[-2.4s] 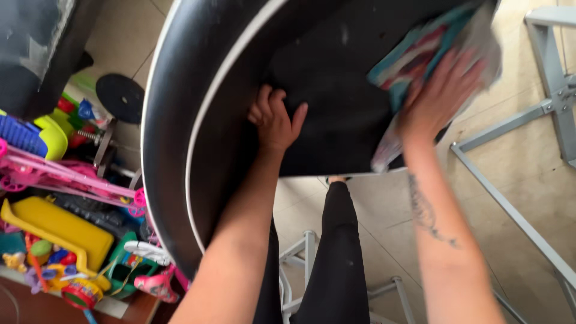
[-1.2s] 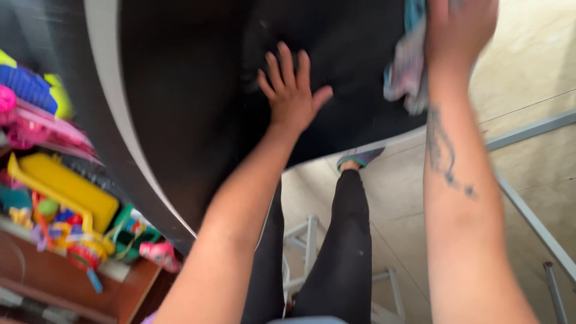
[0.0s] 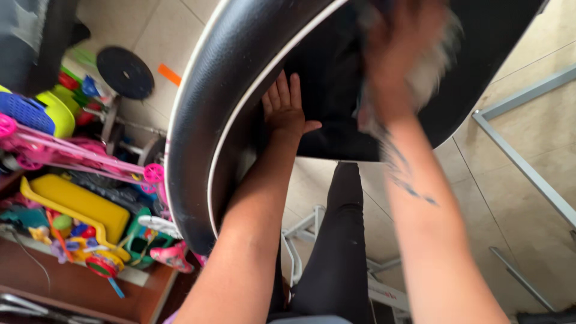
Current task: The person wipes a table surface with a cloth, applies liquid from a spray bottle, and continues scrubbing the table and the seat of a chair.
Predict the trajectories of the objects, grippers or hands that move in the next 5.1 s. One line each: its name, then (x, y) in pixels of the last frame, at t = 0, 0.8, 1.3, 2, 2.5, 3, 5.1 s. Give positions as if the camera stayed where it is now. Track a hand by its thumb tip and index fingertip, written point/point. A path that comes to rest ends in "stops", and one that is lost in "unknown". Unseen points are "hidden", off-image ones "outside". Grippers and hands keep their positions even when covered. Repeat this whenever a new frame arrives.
blue, white and red patterned cloth: (419, 63) (378, 62) (377, 69) (389, 101) (345, 114) (321, 65) hidden
left hand: (321, 124)/(290, 75) (319, 123)/(288, 74) (322, 124)/(291, 75) (317, 125)/(286, 74) (312, 126)/(282, 76) (308, 128)/(276, 73) (362, 82)/outside
right hand: (383, 28)/(398, 3) (325, 56)/(318, 12) (319, 72)/(319, 52) (372, 116)/(374, 89) (338, 123)/(336, 97) (307, 82)/(308, 53) unknown

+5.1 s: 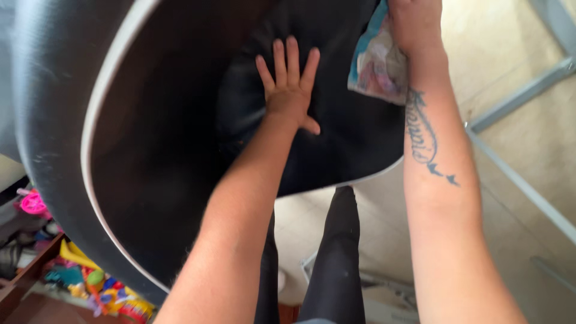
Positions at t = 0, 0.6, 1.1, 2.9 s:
blue, white and red patterned cloth: hidden (367, 54) (401, 134) (280, 89)
left hand: (318, 130)/(313, 46) (316, 127)/(310, 43) (321, 106)/(312, 49) (197, 172)/(188, 149)

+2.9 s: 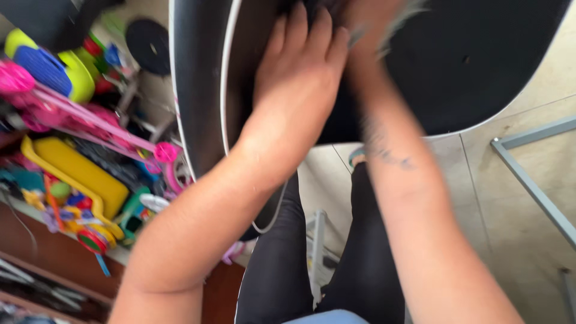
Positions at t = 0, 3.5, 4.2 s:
blue, white and red patterned cloth: (392, 22) hidden (347, 112)
left hand: (329, 66)/(338, 29) (320, 106)/(324, 88) (317, 87)/(327, 49)
right hand: (346, 6)/outside (286, 139)/(295, 114) (315, 120)/(315, 104)

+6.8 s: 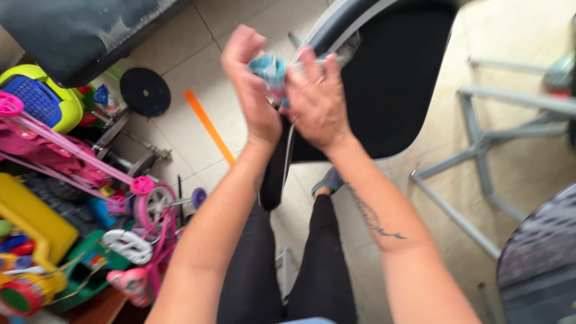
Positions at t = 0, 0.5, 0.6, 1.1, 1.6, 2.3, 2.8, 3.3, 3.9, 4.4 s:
blue, white and red patterned cloth: (284, 74) (362, 22) (351, 42) outside (386, 11) (335, 69) (302, 101) (296, 80) (290, 59) (299, 83)
left hand: (258, 73)/(255, 33) (341, 91)/(303, 25) (335, 86)/(295, 25) outside outside (244, 73)/(260, 44) (213, 73)/(268, 56) (293, 103)/(291, 64) (318, 139)/(315, 88) (319, 128)/(315, 87)
right hand: (280, 106)/(286, 76) outside (283, 44)/(286, 30) outside (336, 49)/(347, 30) (306, 52)/(324, 13) (264, 147)/(282, 120) (281, 61)/(282, 60) (286, 93)/(292, 71) (269, 127)/(280, 102)

